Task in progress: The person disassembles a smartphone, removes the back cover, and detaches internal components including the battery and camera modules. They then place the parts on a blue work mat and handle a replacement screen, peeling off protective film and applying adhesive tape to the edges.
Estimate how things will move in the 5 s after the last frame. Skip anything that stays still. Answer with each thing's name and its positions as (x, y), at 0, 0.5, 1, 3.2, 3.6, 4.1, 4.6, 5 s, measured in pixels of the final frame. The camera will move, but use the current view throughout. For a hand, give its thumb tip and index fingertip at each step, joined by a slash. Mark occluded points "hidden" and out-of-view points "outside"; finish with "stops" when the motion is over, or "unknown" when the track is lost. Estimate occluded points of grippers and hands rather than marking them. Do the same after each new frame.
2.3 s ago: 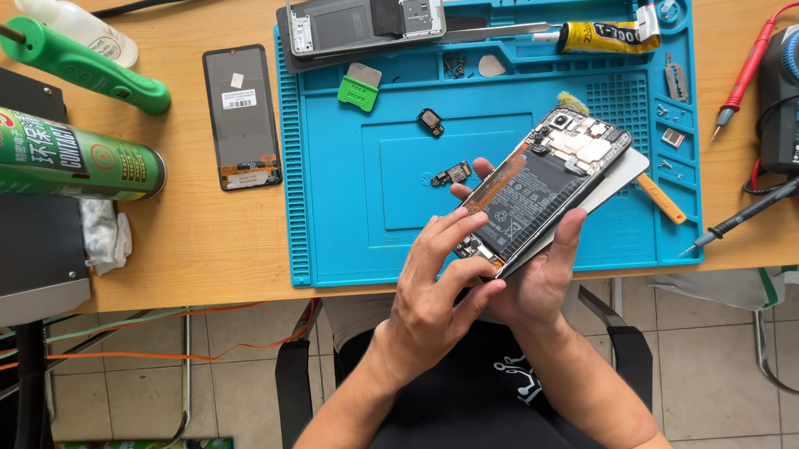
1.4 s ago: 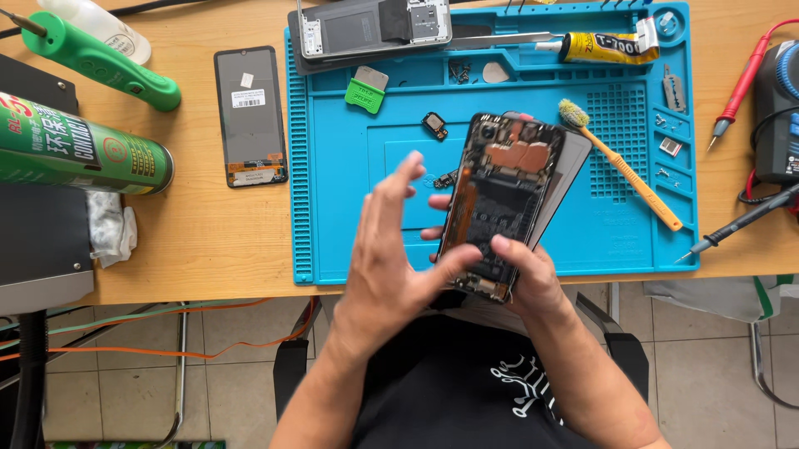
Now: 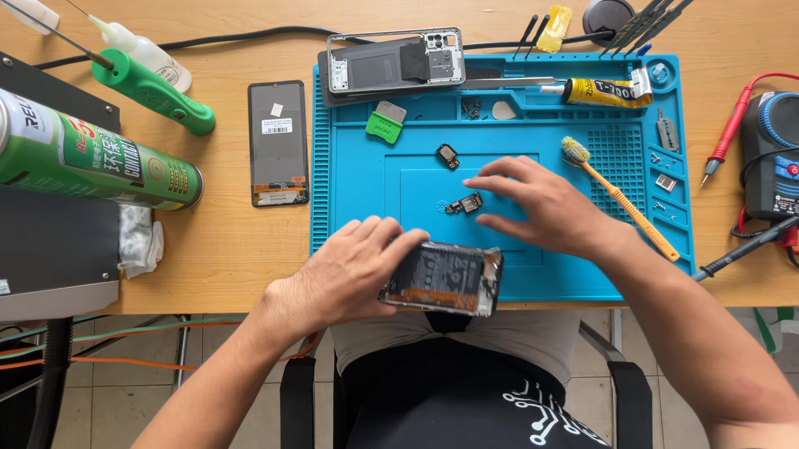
opened smartphone chassis with battery: (424, 277) (456, 246) (485, 240) stops
black tape dispenser with yellow roll: hidden hidden hidden outside outside (329, 221) (266, 245) (248, 256)
small charging port circuit board: (464, 205) (519, 170) stops
left hand: (394, 315)/(426, 237) (432, 291)/(445, 215) (467, 282)/(475, 210) outside outside (333, 252)/(287, 222) (284, 268)/(236, 258) (267, 275)/(215, 264)
right hand: (481, 227)/(467, 197) (536, 185)/(535, 166) (581, 193)/(571, 184) (551, 206)/(546, 196) (552, 205)/(546, 197) (560, 202)/(555, 189) (503, 269)/(502, 204) (547, 286)/(559, 191)

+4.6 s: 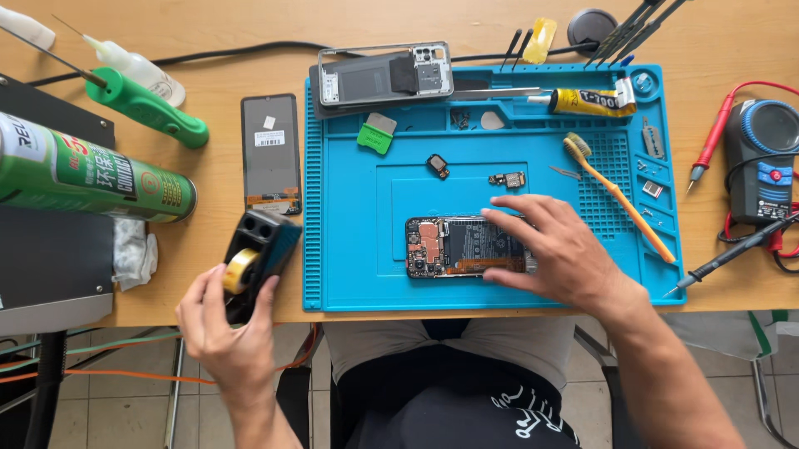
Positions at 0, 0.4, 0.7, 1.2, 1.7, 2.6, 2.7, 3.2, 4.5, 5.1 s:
opened smartphone chassis with battery: (472, 247) (472, 247) (472, 247) (469, 249) (472, 248) (470, 248) (469, 249) (475, 236) (342, 225) (342, 231)
replacement screen with Meetoo film: hidden hidden hidden hidden hidden hidden hidden hidden (478, 251) (529, 269)
black tape dispenser with yellow roll: (256, 259) (237, 272) stops
left hand: (274, 282)/(225, 273) (258, 290)/(205, 280) (438, 310)/(420, 251) (493, 290)/(529, 225) (493, 291)/(535, 224) (492, 288)/(536, 209) (493, 288)/(539, 210) (489, 281)/(519, 186) (379, 245)/(342, 177) (385, 251)/(354, 194)
right hand: (492, 280)/(489, 216) (536, 296)/(545, 202) (533, 289)/(552, 205) (527, 291)/(573, 202) (528, 294)/(576, 202) (523, 291)/(529, 228) (524, 291)/(528, 228) (566, 269)/(579, 198) (491, 264)/(499, 248) (541, 288)/(544, 299)

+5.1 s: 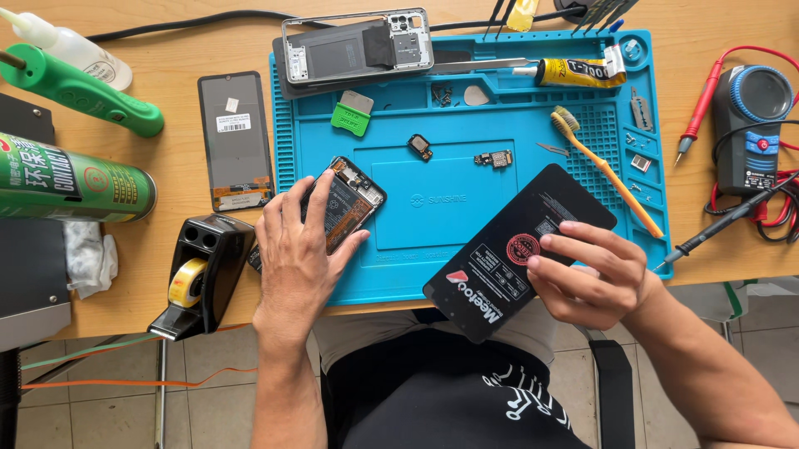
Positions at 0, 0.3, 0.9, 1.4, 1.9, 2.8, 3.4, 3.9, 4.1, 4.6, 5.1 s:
replacement screen with Meetoo film: (519, 253) (519, 268) (584, 235) (589, 271) (489, 323) (513, 301) (504, 303) (497, 313) (499, 310) (504, 301) (563, 291)
left hand: (367, 241)/(330, 181) (366, 238)/(331, 185) (475, 298)/(482, 268) (481, 293)/(482, 278) (486, 288)/(477, 259) (489, 401)/(488, 403) (489, 363)/(477, 354) (467, 268)/(459, 278) (471, 268)/(462, 277) (485, 305)/(478, 304) (366, 270)/(372, 271)
right hand: (532, 273)/(535, 284) (540, 278)/(562, 274) (589, 266)/(610, 221) (560, 300)/(576, 278) (498, 325)/(481, 324) (520, 305)/(509, 299) (505, 306)/(498, 302) (497, 320)/(491, 306) (484, 322)/(493, 304) (508, 310)/(498, 302) (566, 311)/(570, 284)

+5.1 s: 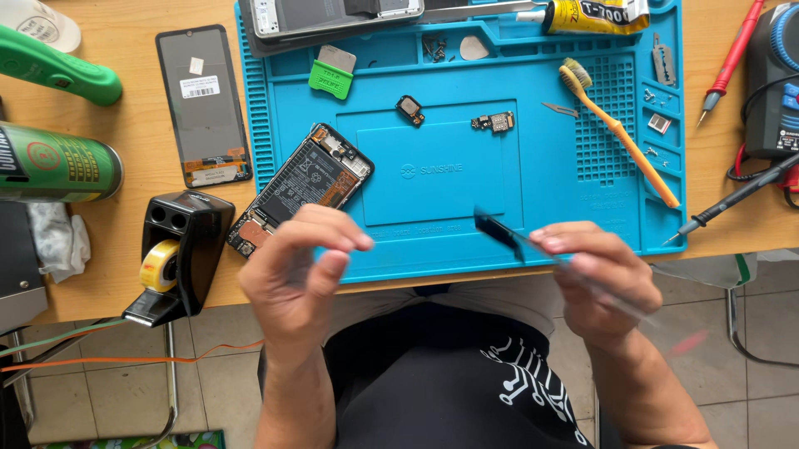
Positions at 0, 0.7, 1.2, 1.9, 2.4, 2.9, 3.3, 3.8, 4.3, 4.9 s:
replacement screen with Meetoo film: (568, 272) (612, 300) (620, 298) (604, 249) (594, 245) (587, 244) (574, 238) (533, 188) (521, 192) (519, 194)
black tape dispenser with yellow roll: (178, 257) (178, 257) (178, 257) (178, 257) (178, 257) (178, 257) (178, 257) (178, 257) (173, 259) (144, 297)
left hand: (344, 257)/(353, 256) (499, 306)/(460, 233) (469, 267)/(469, 236) (484, 281)/(486, 259) (485, 271)/(480, 253) (484, 272)/(477, 254) (482, 273)/(472, 249) (251, 287)/(208, 270) (134, 274)/(221, 236) (129, 320)/(114, 268)
right hand: (570, 294)/(576, 265) (569, 304)/(645, 280) (574, 302)/(656, 289) (593, 280)/(649, 230) (529, 299)/(611, 230) (511, 290)/(600, 230) (538, 275)/(590, 218) (558, 205)/(523, 172) (545, 202)/(523, 164) (544, 195)/(528, 146)

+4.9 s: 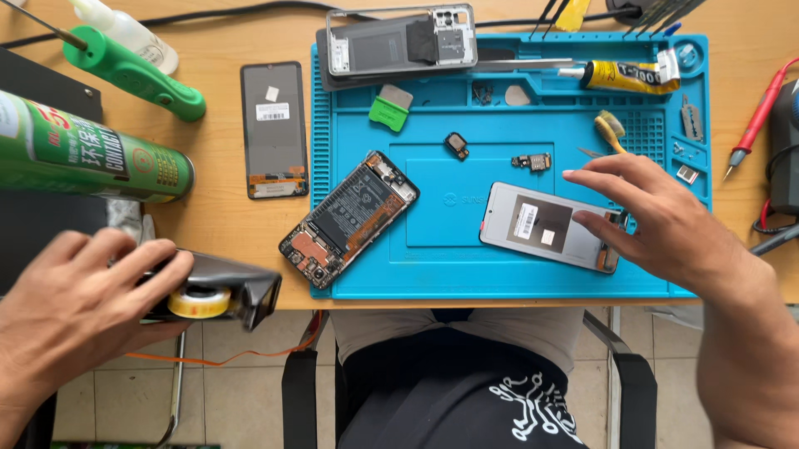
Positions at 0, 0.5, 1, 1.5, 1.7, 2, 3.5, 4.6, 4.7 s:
black tape dispenser with yellow roll: (206, 289) (375, 272) (370, 278) (371, 276) (372, 274) (365, 270) (202, 254) stops
strip of clear tape: hidden hidden hidden hidden (424, 275) (426, 267) (500, 306) hidden hidden
left hand: (188, 309)/(186, 260) (357, 317)/(344, 268) (334, 268)/(341, 277) (347, 291)/(340, 280) (354, 307)/(338, 281) (341, 284)/(404, 261) (496, 313)/(479, 321) (597, 246)/(594, 246) (601, 248)/(596, 250)
right hand: (580, 229)/(568, 184) (433, 297)/(411, 272) (424, 296)/(429, 304) (432, 292)/(445, 298) (433, 291)/(439, 291) (434, 283)/(435, 258) (508, 327)/(510, 288) (657, 271)/(626, 253) (657, 271)/(627, 253)

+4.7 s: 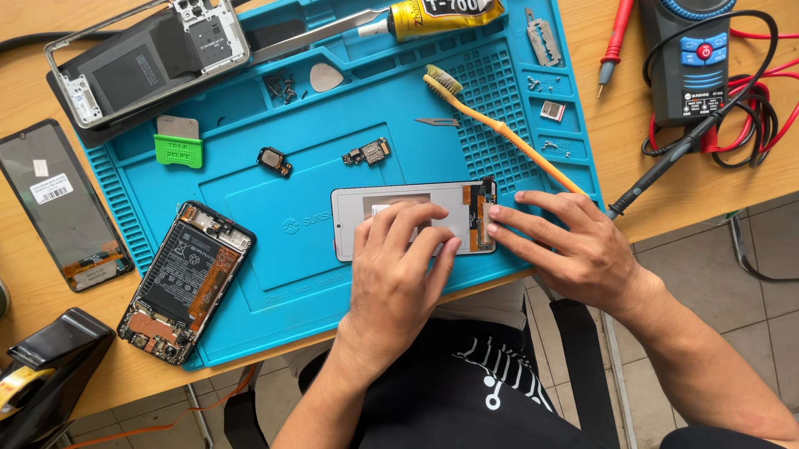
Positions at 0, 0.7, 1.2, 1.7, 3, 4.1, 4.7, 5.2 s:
left hand: (454, 245)/(448, 248) (473, 240)/(464, 251) (470, 236)/(462, 247) (474, 234)/(462, 245) (475, 232)/(461, 242) (477, 230)/(455, 239) (465, 243)/(445, 241) (488, 283)/(470, 238)

